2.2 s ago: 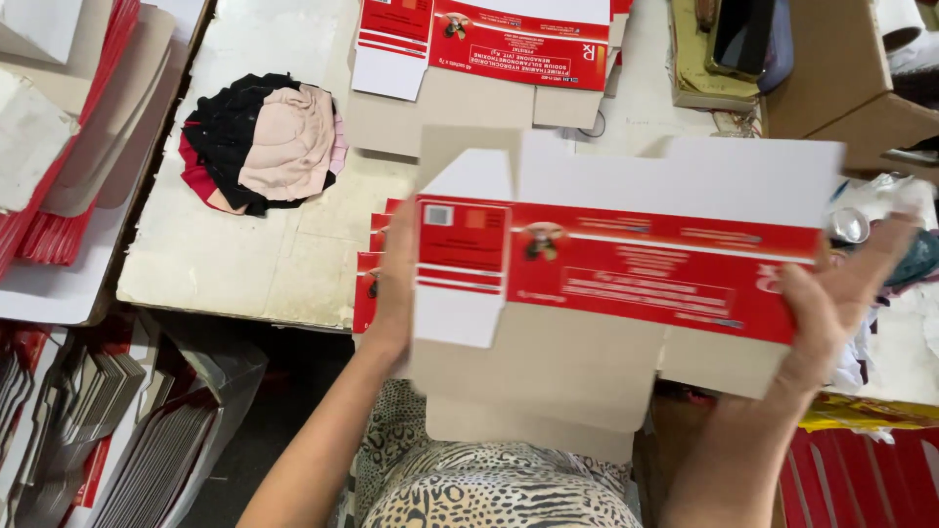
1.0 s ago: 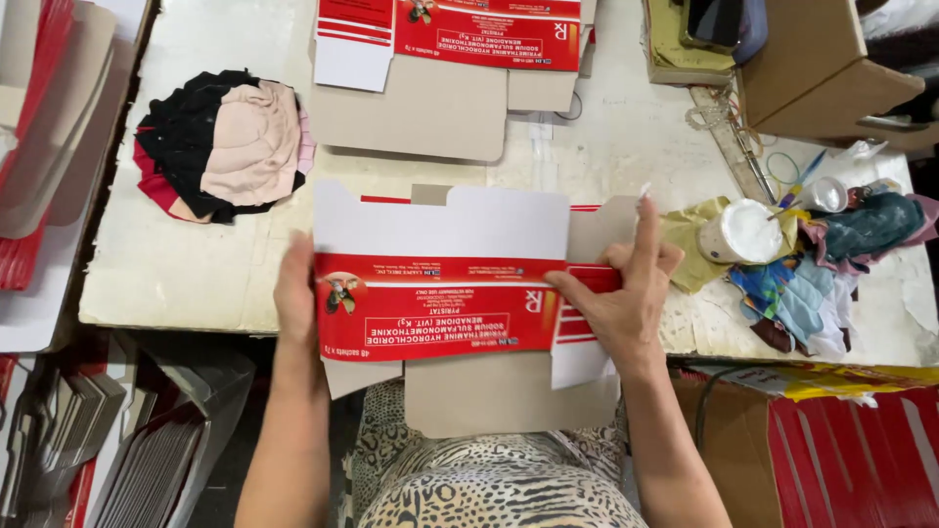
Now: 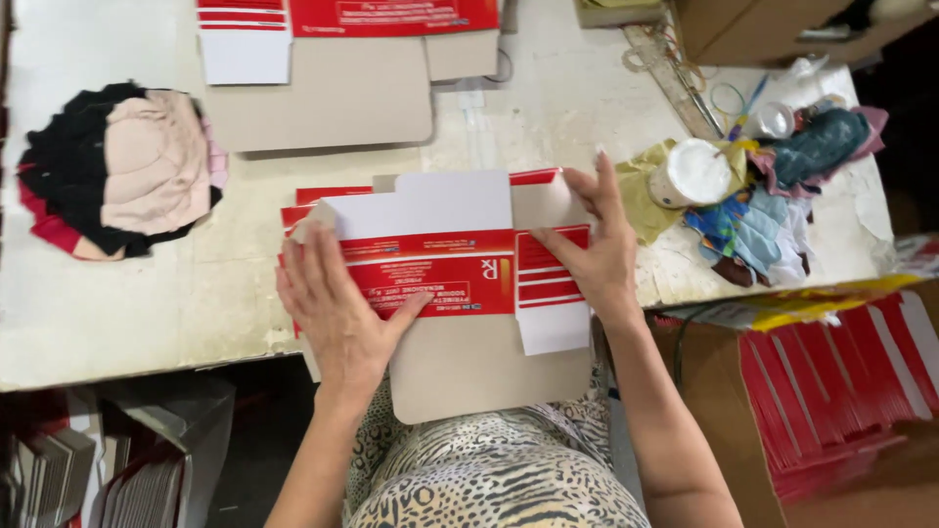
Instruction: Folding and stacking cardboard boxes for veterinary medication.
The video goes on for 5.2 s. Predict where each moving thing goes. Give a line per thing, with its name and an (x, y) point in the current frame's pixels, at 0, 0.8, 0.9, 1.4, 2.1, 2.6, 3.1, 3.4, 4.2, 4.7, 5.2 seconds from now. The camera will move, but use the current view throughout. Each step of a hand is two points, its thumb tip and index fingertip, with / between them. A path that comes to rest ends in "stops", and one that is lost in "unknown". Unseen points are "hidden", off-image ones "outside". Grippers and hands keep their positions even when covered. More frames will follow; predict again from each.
red and white medication carton: (448, 290) (455, 290) (454, 286) (453, 292) (453, 296) (452, 313) (449, 319) (471, 326) (507, 324) (484, 344) (438, 276)
left hand: (432, 302)/(329, 234) (431, 303)/(338, 238) (430, 305)/(340, 240) (425, 301)/(334, 242) (419, 297)/(339, 275) (432, 255)/(435, 167) (456, 300)/(442, 269) (495, 334)/(470, 338) (530, 310)/(498, 306) (493, 321)/(469, 317) (438, 245)/(420, 188)
right hand: (536, 232)/(606, 153) (663, 196)/(663, 168) (621, 201)/(613, 180) (615, 207)/(605, 206) (401, 252)/(348, 240) (570, 250)/(668, 201) (513, 322)/(520, 208) (496, 257)/(471, 119) (539, 247)/(516, 158) (615, 237)/(636, 166) (499, 179)/(505, 118)

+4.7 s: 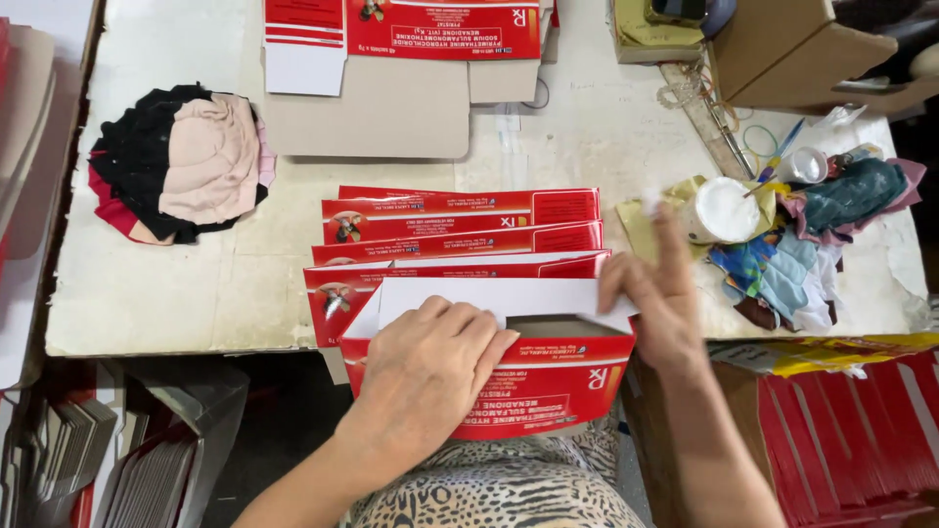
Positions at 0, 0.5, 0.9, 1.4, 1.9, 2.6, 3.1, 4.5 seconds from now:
red and white medication carton: (496, 359) (454, 288) (319, 289) stops
red and white medication carton: (403, 44) (403, 44) (403, 44) (375, 3) (463, 251) (563, 286) (478, 300) (483, 292)
left hand: (507, 337)/(483, 331) (458, 258)/(445, 201) (462, 259)/(449, 200) (458, 260)/(442, 203) (447, 265)/(429, 218) (415, 227)/(386, 167) (348, 236)/(383, 217) (440, 302)/(359, 229)
right hand: (635, 264)/(660, 194) (523, 197)/(533, 139) (415, 169)/(372, 83) (438, 89)/(385, 48) (601, 218)/(658, 135) (725, 216)/(840, 138) (581, 256)/(651, 181) (762, 221)/(734, 201)

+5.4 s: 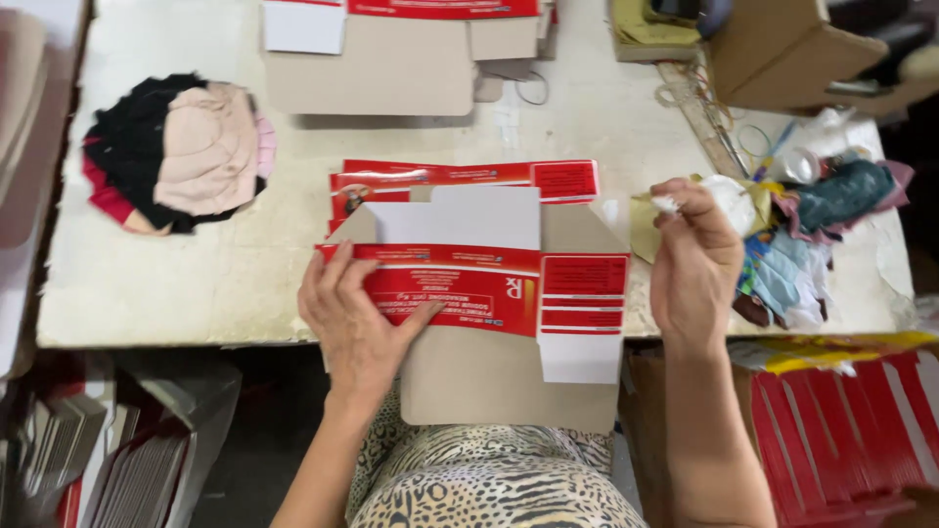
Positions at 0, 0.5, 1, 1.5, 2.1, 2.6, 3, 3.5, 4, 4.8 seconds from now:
red and white medication carton: (472, 301) (461, 308) (429, 347) (459, 328) (524, 338) (471, 295) (314, 283) stops
red and white medication carton: (399, 32) (399, 32) (399, 32) (399, 32) (399, 32) (399, 32) (399, 32) (403, 17) (470, 248) (499, 284)
left hand: (438, 305)/(362, 256) (434, 311)/(368, 282) (451, 255)/(470, 179) (491, 310)/(470, 276) (552, 321)/(520, 310) (441, 257)/(420, 238) (501, 288)/(490, 211) (500, 296)/(482, 211) (449, 248)/(427, 189) (341, 239)/(374, 194)
right hand: (649, 221)/(645, 212) (414, 262)/(363, 233) (597, 267)/(687, 221) (539, 325)/(541, 223) (554, 275)/(511, 166) (559, 215)/(558, 163) (489, 144)/(494, 63) (501, 74)/(433, 16) (603, 196)/(665, 116) (597, 267)/(659, 173)

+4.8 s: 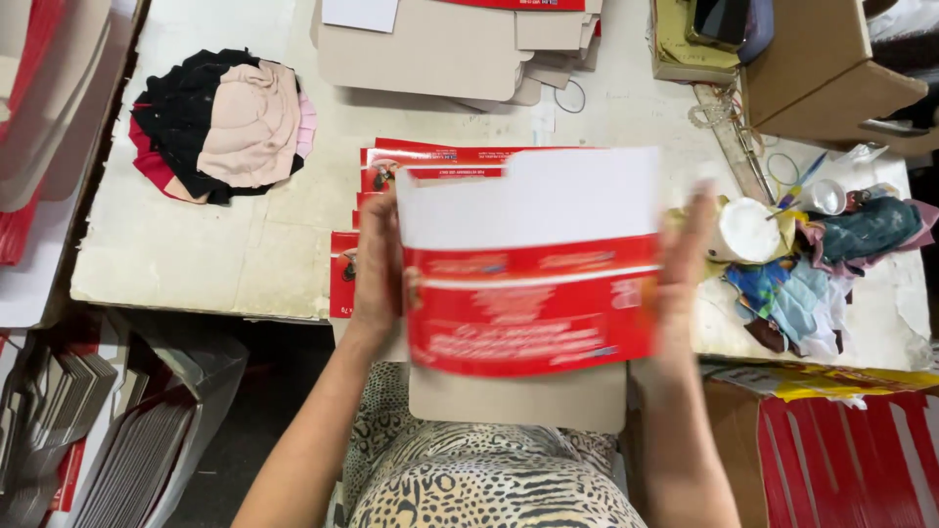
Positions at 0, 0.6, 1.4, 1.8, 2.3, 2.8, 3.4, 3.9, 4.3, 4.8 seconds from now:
red and white medication carton: (528, 293) (481, 296) (509, 296) (510, 297) (516, 303) (510, 305) (509, 302) (503, 320) (515, 324) (543, 333)
left hand: (375, 232)/(409, 188) (372, 244)/(316, 186) (484, 300)/(404, 218) (483, 308)/(422, 224) (485, 309)/(422, 230) (482, 309)/(412, 250) (479, 301)/(412, 262) (494, 296)/(496, 225) (521, 242)/(529, 219) (578, 367)/(547, 363)
right hand: (629, 286)/(703, 196) (558, 269)/(642, 200) (613, 261)/(694, 201) (798, 273)/(756, 241) (687, 238)/(679, 223) (681, 257)/(676, 245) (459, 239)/(407, 219) (597, 288)/(680, 244) (603, 311)/(676, 234) (566, 281)/(553, 168)

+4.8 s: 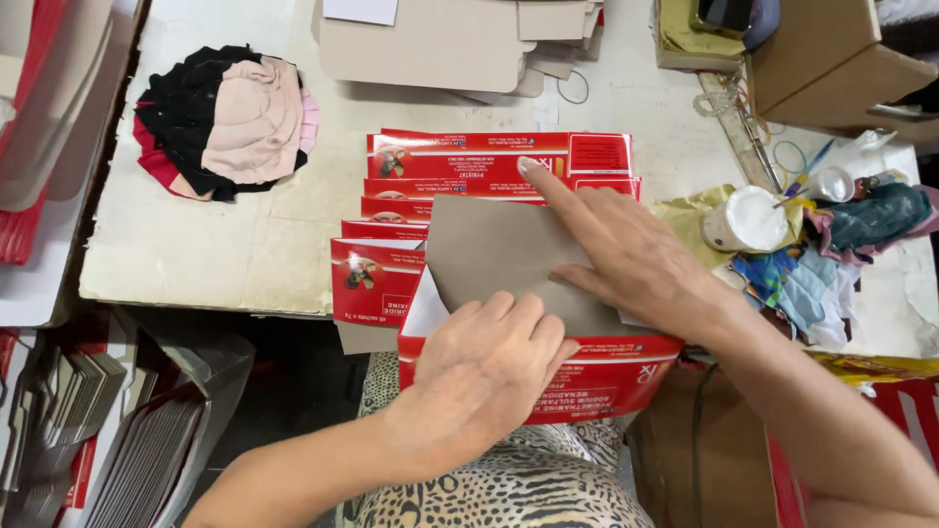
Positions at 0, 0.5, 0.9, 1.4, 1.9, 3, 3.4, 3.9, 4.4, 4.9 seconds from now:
red and white medication carton: (536, 326) (567, 335) (495, 290) (335, 291) stops
red and white medication carton: (443, 29) (443, 29) (443, 29) (443, 29) (466, 113) (578, 306) (491, 297) (504, 293) (508, 295) (517, 293)
left hand: (570, 359)/(539, 355) (582, 332)/(552, 322) (470, 246)/(452, 228) (516, 273)/(506, 199) (500, 283)/(490, 220) (396, 219)/(414, 183) (317, 223)/(383, 211) (444, 285)/(390, 209) (457, 297)/(398, 226) (462, 293)/(398, 223)
right hand: (559, 273)/(543, 158) (663, 261)/(671, 160) (591, 218)/(612, 163) (455, 104)/(444, 3) (506, 210)/(444, 140) (726, 296)/(797, 206) (589, 266)/(701, 197) (579, 266)/(664, 203) (760, 243)/(746, 205) (697, 230)/(688, 209)

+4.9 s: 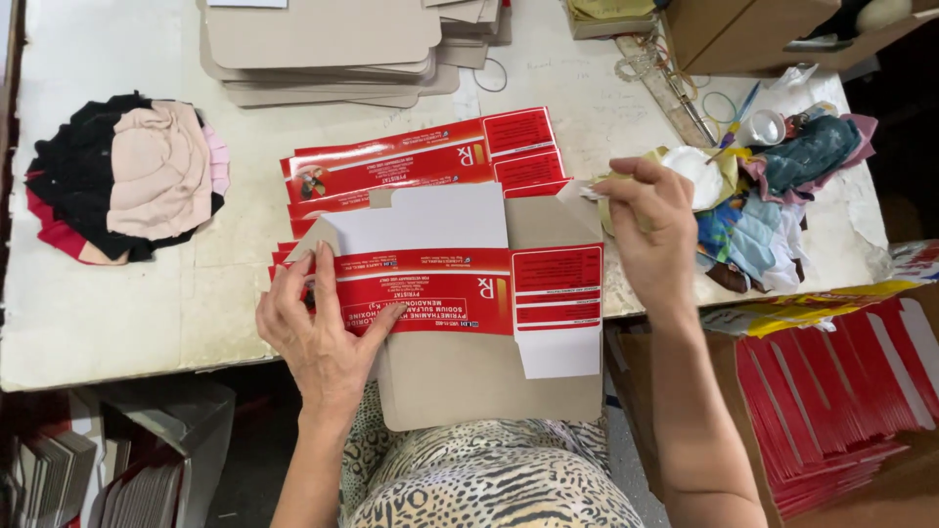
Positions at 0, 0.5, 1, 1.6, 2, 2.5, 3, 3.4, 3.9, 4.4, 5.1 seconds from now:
red and white medication carton: (455, 301) (451, 302) (445, 304) (440, 332) (414, 338) (446, 353) (436, 343) (401, 312) stops
red and white medication carton: (335, 26) (335, 26) (335, 26) (335, 26) (335, 26) (335, 26) (335, 26) (335, 26) outside (416, 244) (516, 301)
left hand: (404, 309)/(321, 251) (399, 309)/(318, 261) (393, 309)/(327, 287) (410, 271)/(417, 197) (416, 299)/(410, 244) (498, 365)/(469, 370) (402, 317)/(396, 308) (433, 280)/(410, 208) (431, 279)/(398, 210) (410, 277)/(385, 228) (353, 252)/(332, 197)
right hand: (619, 207)/(605, 188) (617, 225)/(596, 214) (369, 267)/(303, 241) (551, 271)/(639, 218) (510, 333)/(514, 231) (451, 278)/(357, 196) (541, 225)/(542, 157) (453, 158)/(433, 84) (319, 53)/outside (462, 312)/(429, 237) (688, 267)/(797, 137)

